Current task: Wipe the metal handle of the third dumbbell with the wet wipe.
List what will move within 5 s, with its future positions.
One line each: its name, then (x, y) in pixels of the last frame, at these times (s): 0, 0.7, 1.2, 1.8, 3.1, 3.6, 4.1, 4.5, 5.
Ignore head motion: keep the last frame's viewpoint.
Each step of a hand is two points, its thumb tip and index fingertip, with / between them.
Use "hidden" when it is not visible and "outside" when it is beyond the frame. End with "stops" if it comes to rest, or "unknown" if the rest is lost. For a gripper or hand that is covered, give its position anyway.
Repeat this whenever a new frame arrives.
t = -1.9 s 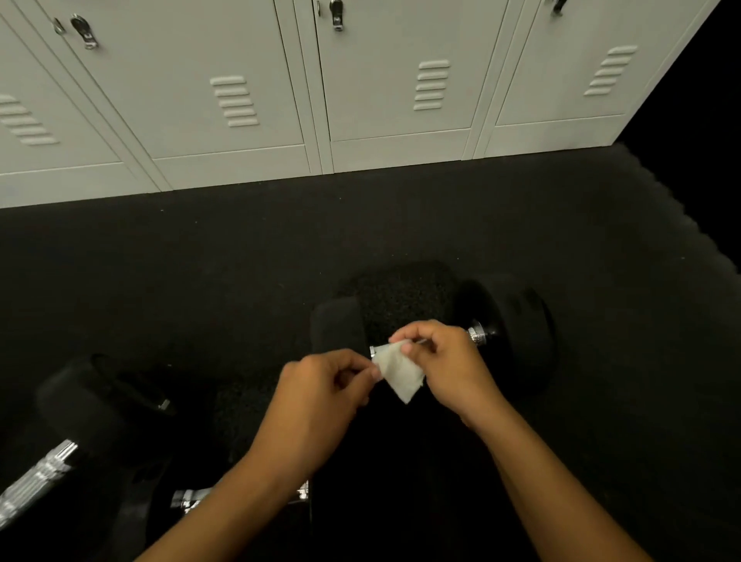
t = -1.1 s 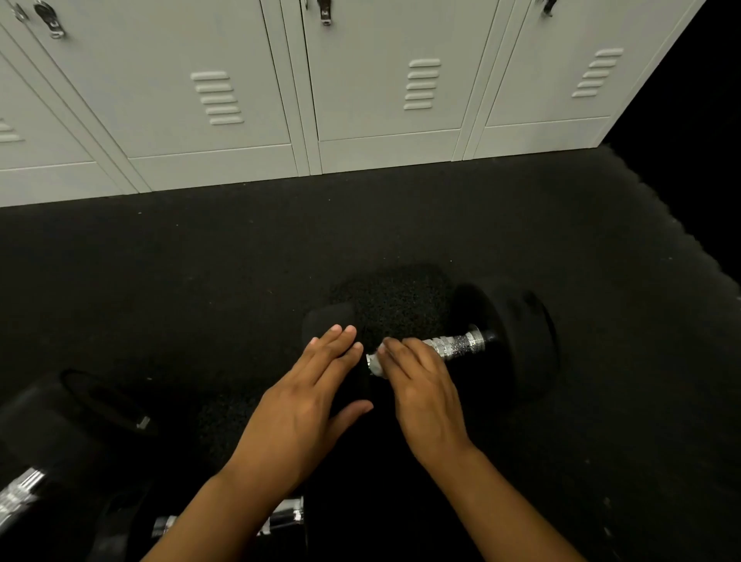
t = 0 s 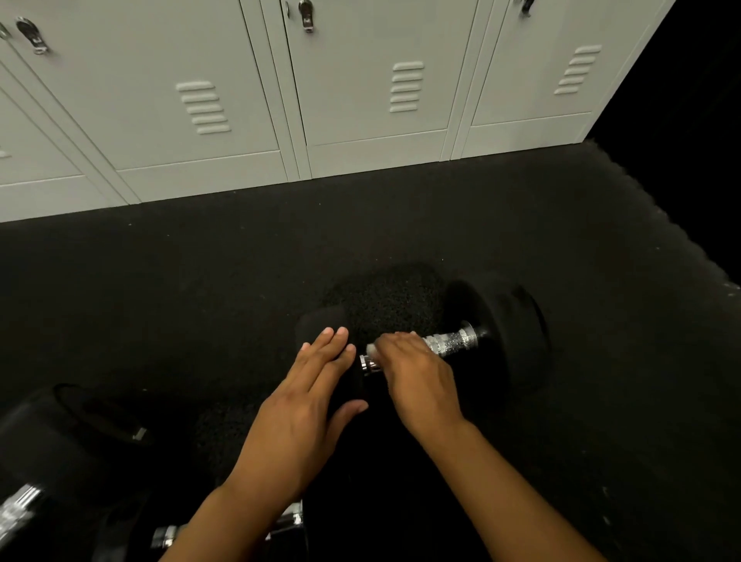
white wet wipe: (373, 350) (369, 345) hidden hidden (387, 379) (400, 388) (368, 357) (369, 354) (388, 352)
right hand: (374, 351)/(374, 357) (365, 335)/(376, 340) (360, 332)/(369, 341) (382, 377)/(372, 356) (388, 378)/(386, 367) (418, 383)/(405, 368) (373, 357)/(374, 340) (371, 351)/(372, 343) (390, 365)/(380, 351)

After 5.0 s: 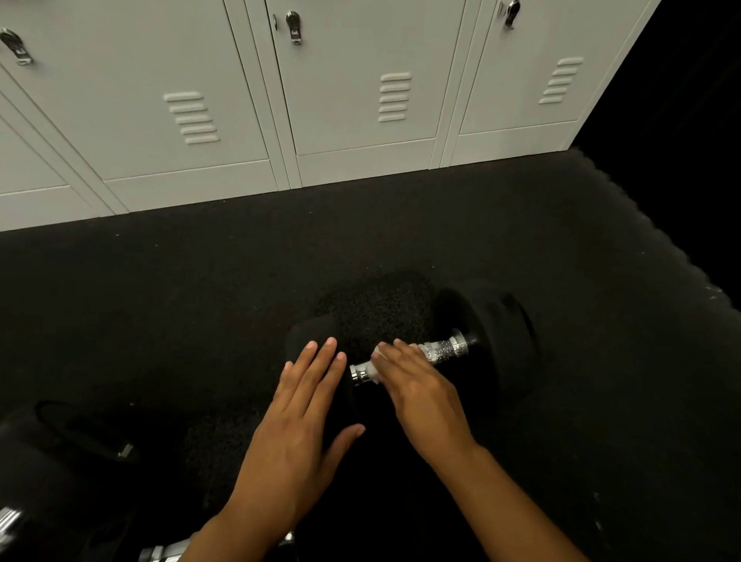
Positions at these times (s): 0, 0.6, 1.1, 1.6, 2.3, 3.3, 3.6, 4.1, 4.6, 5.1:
white wet wipe: (379, 362) (418, 352) (418, 354) (428, 346) (433, 345) (424, 347) (432, 348) (422, 388) (420, 377) (414, 385)
left hand: (363, 419)/(343, 350) (415, 372)/(404, 327) (419, 389)/(415, 364) (424, 354)/(418, 354) (432, 329)/(432, 329) (421, 346)/(420, 343) (425, 359)/(425, 353) (414, 386)/(423, 378) (403, 382)/(405, 366) (405, 394)/(414, 379)
right hand: (381, 374)/(371, 360) (433, 338)/(426, 307) (483, 351)/(477, 307) (483, 342)/(483, 298) stops

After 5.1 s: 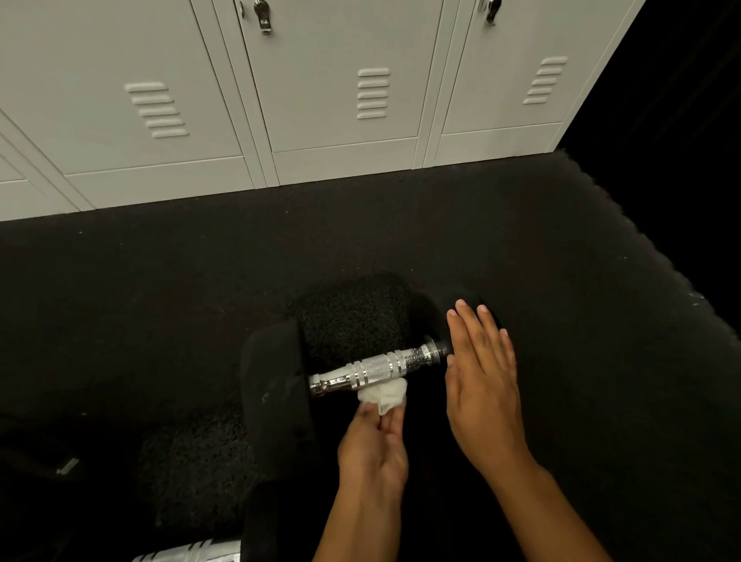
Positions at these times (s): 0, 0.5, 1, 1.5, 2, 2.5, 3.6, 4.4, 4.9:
white wet wipe: (383, 395) (417, 342) (404, 351) (395, 356) (383, 357) (378, 359) (391, 352) (378, 351) (378, 350)
left hand: (374, 404)/(383, 389) (399, 360)/(412, 332) (391, 385)/(394, 358) (387, 387)/(401, 355) (356, 426)/(356, 392) (326, 439)/(292, 355) (327, 447)/(300, 351) stops
right hand: (455, 354)/(453, 307) (453, 354)/(453, 305) (453, 353)/(452, 306) (442, 376)/(421, 341) (374, 403)/(386, 369) (373, 371)/(379, 350) (399, 381)/(394, 362) (380, 356)/(380, 361) (383, 370)/(381, 356)

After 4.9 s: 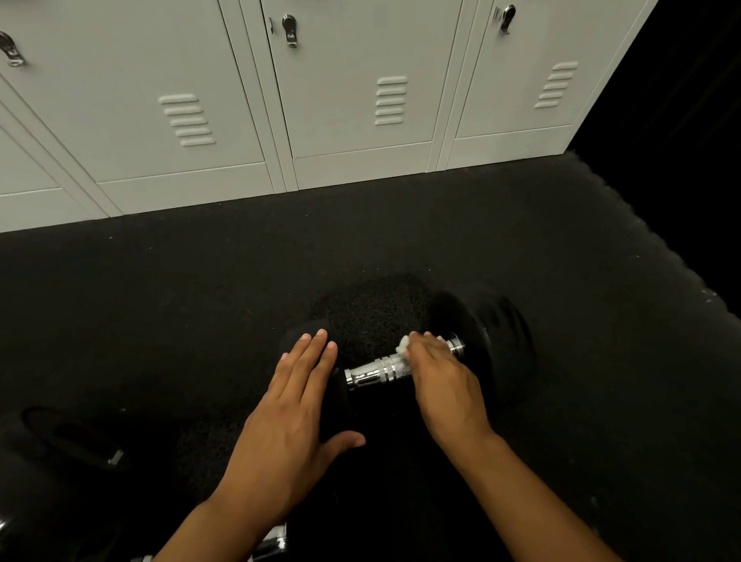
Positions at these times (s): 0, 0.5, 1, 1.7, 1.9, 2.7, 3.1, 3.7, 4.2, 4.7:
white wet wipe: (404, 346) (420, 359) (415, 354) (431, 368) (438, 373) (416, 348) (433, 354) (451, 346) (454, 345) (448, 335)
left hand: (368, 434)/(335, 346) (369, 433)/(335, 341) (367, 435)/(334, 347) (367, 433)/(336, 345) (367, 434)/(335, 346) (402, 421)/(397, 362) (423, 365)/(421, 320) (440, 370)/(440, 348) (448, 357)/(447, 345) (449, 323)/(435, 339)
right hand: (410, 365)/(407, 352) (424, 389)/(426, 360) (423, 379)/(420, 348) (435, 365)/(432, 359) (444, 369)/(430, 363) (404, 380)/(396, 349) (476, 336)/(457, 308) (486, 325)/(477, 294) stops

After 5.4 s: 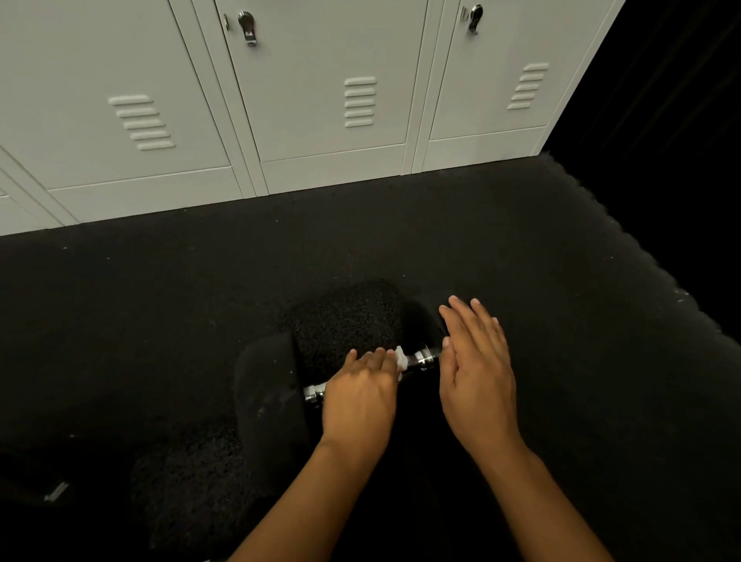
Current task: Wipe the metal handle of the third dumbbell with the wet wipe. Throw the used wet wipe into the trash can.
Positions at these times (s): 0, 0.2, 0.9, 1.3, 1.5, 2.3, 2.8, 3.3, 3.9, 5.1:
white wet wipe: (401, 359) (402, 350) (362, 375) (370, 369) (380, 362) (397, 373) (411, 382) (363, 368) (361, 375) hidden
left hand: (390, 401)/(386, 377) (404, 388)/(398, 383) (360, 387)/(378, 348) (316, 470)/(293, 378) stops
right hand: (450, 336)/(446, 305) (450, 335)/(445, 304) (354, 401)/(368, 353) (363, 385)/(370, 377) (367, 390)/(360, 357) (402, 401)/(400, 365) (411, 376)/(405, 370) (339, 391)/(339, 361) (380, 394)/(364, 365) unknown

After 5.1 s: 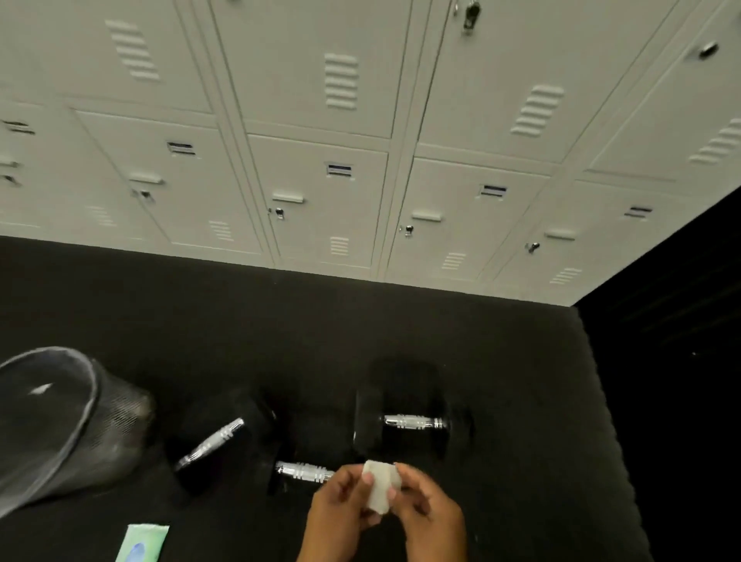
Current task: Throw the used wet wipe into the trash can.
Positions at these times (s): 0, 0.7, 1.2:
white wet wipe: (381, 484) outside outside
left hand: (368, 477)/(377, 480) outside outside
right hand: (379, 496)/(384, 469) outside outside

